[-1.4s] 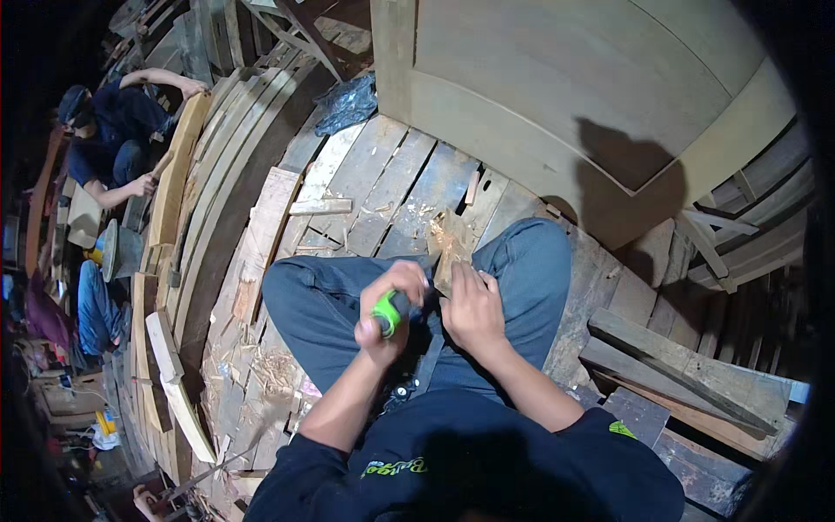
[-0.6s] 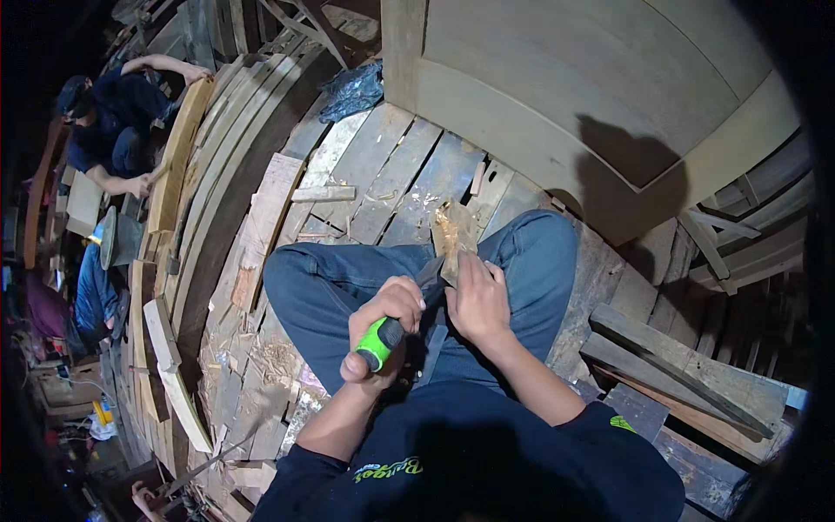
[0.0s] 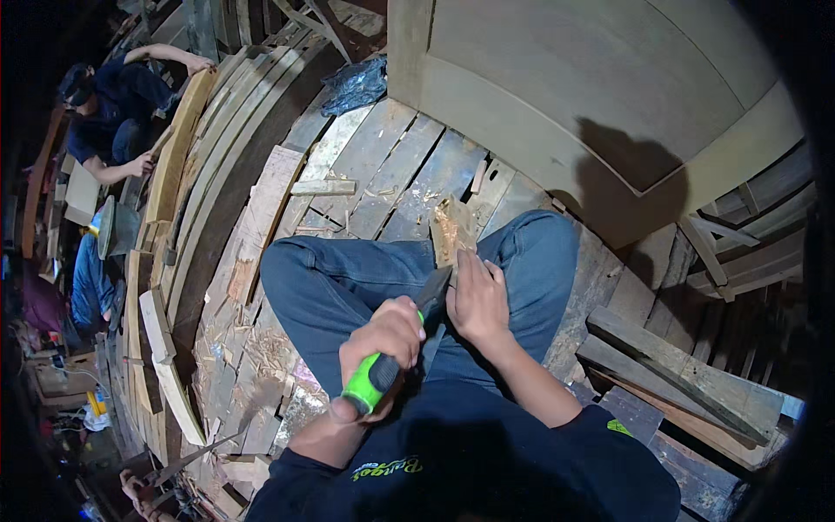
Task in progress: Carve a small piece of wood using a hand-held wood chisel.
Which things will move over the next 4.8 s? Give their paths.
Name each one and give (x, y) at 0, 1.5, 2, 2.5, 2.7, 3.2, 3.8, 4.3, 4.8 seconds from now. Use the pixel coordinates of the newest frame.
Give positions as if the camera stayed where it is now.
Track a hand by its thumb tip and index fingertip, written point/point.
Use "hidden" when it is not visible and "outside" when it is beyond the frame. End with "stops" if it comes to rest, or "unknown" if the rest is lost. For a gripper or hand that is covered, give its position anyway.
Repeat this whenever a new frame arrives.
wood chisel with green and black handle: (406, 328) (412, 321) (420, 318) (423, 316) (397, 295) (418, 304) (421, 314) (417, 326) (389, 316)
left hand: (323, 419)/(408, 363) (339, 416)/(416, 353) (362, 423)/(424, 354) (370, 424)/(430, 359) (310, 358)/(392, 316) (363, 402)/(427, 341) (374, 403)/(427, 344) (372, 431)/(429, 369) (377, 381)/(390, 357)

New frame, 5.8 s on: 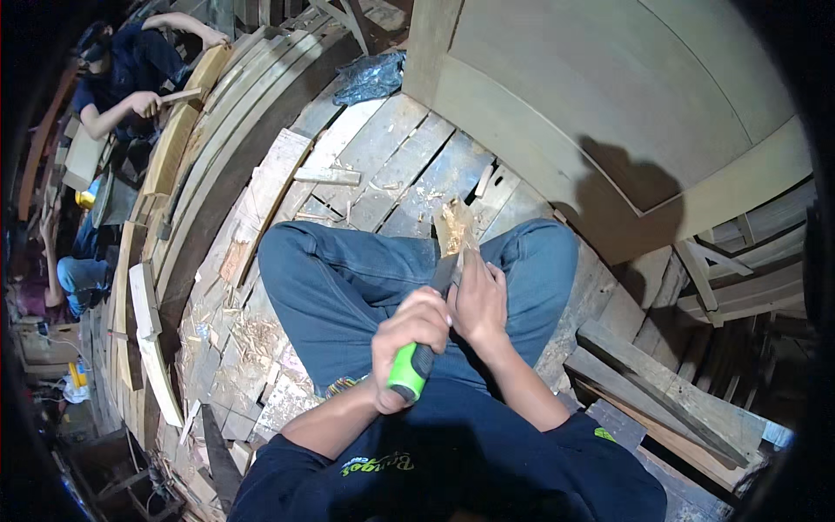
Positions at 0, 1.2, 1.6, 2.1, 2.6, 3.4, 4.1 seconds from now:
wood chisel with green and black handle: (429, 309) (433, 301) (425, 288) (432, 288) (436, 290) (435, 286) (431, 298)
small carved wood block: (455, 239) (484, 242) (463, 249) (463, 246) (466, 240) (465, 243) (457, 247)
left hand: (379, 403)/(433, 341) (409, 368)/(408, 345) (401, 356)/(394, 348) (420, 355)/(409, 349) (434, 355)/(418, 351) (427, 354)/(414, 346) (410, 360)/(404, 359)
right hand: (449, 280)/(467, 249) (430, 156)/(431, 149) (441, 214)/(437, 209) (440, 201)/(435, 199) (450, 199)/(447, 196) (448, 207)/(443, 204) (436, 221)/(435, 211)

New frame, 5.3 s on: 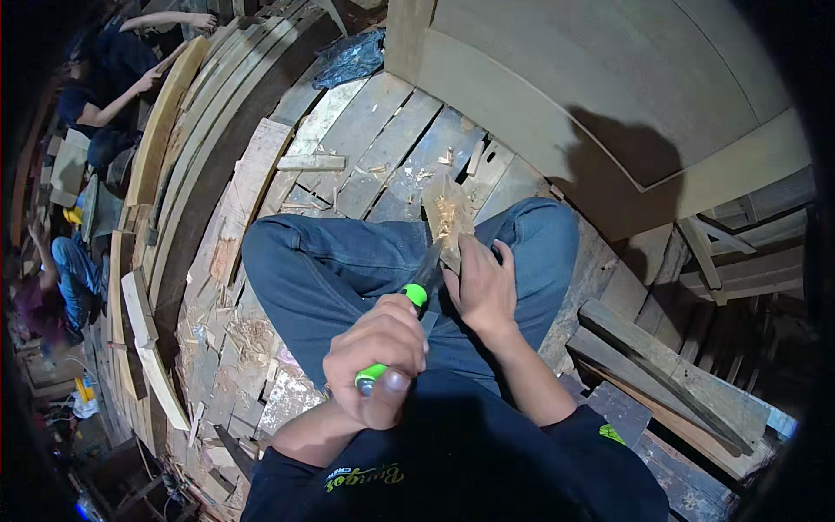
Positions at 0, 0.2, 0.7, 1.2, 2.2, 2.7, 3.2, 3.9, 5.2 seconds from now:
wood chisel with green and black handle: (410, 301) (423, 304) (418, 294) (423, 308) (426, 303) (417, 300) (412, 309) (432, 300) (420, 293)
left hand: (409, 375)/(412, 375) (445, 375)/(440, 375) (438, 354)/(436, 364) (447, 366)/(440, 375) (445, 356)/(444, 359) (422, 348)/(427, 360) (426, 344)/(426, 348) (465, 372)/(461, 375) (447, 343)/(441, 352)

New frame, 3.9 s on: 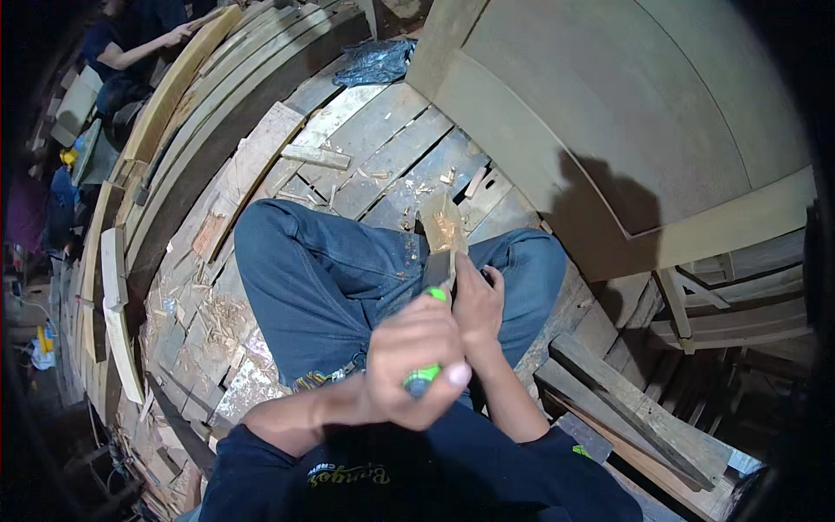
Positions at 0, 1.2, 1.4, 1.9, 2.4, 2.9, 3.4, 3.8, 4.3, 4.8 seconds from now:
wood chisel with green and black handle: (433, 303) (423, 295) (428, 309) (433, 303) (397, 263) (411, 290) (415, 302) (428, 283) (422, 280) (429, 304)
left hand: (458, 377)/(451, 379) (444, 346)/(434, 355) (451, 371)/(439, 376) (459, 367)/(451, 368) (412, 274)/(415, 287) (410, 348)/(406, 355) (422, 344)/(414, 352) (432, 347)/(427, 349) (441, 343)/(432, 344) (443, 351)/(436, 351)

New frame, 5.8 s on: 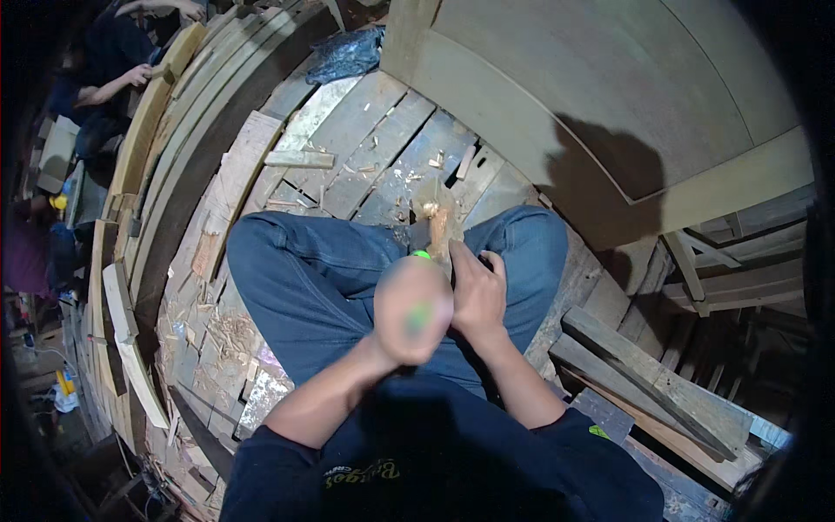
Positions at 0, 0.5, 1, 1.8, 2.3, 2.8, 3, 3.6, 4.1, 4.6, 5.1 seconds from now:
wood chisel with green and black handle: (420, 265) (391, 266) (429, 268) (397, 267) (403, 283) (394, 279) (397, 277) (384, 270) (408, 302) (415, 304) (414, 267)
left hand: (450, 304)/(442, 311) (404, 306)/(401, 312) (437, 311)/(433, 314) (406, 302)/(403, 312) (414, 330)/(410, 333) (391, 321)/(392, 328) (398, 318)/(394, 323) (360, 295)/(370, 313) (398, 356)/(401, 365) (428, 360)/(424, 361) (437, 304)/(431, 314)

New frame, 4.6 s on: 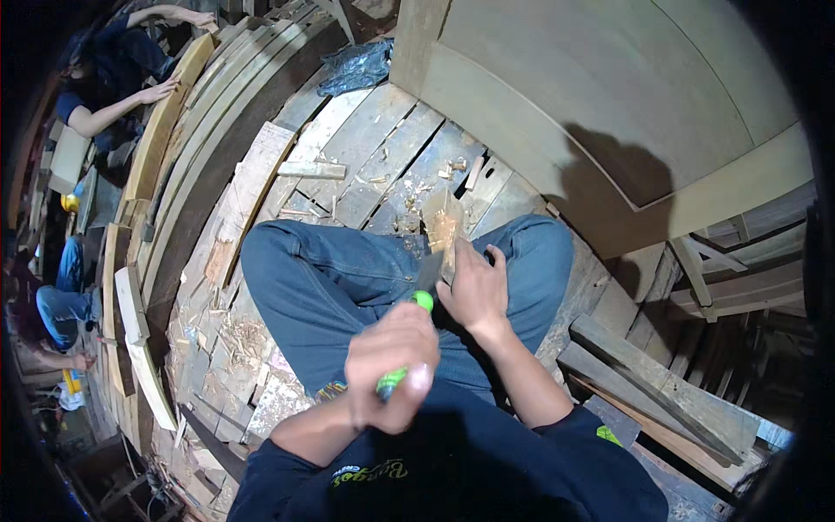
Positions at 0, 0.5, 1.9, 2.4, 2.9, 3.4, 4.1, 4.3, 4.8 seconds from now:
wood chisel with green and black handle: (419, 309) (418, 274) (417, 274) (418, 284) (419, 268) (423, 270) (361, 280) (307, 275) (403, 347)
small carved wood block: (445, 232) (444, 233) (441, 231) (444, 234) (443, 235) (443, 231) (441, 235) (441, 236) (440, 253)
left hand: (432, 364)/(428, 365) (441, 310)/(435, 320) (421, 317)/(422, 325) (431, 315)/(427, 321) (439, 302)/(437, 308) (440, 303)/(439, 311) (311, 292)/(335, 309) (223, 298)/(259, 312) (460, 433)/(450, 416)
right hand: (442, 281)/(460, 238) (440, 281)/(459, 243) (438, 281)/(457, 239) (439, 281)/(460, 240) (438, 279)/(457, 243) (437, 281)/(457, 239) (440, 280)/(457, 236) (439, 276)/(458, 231) (378, 345)/(378, 315)

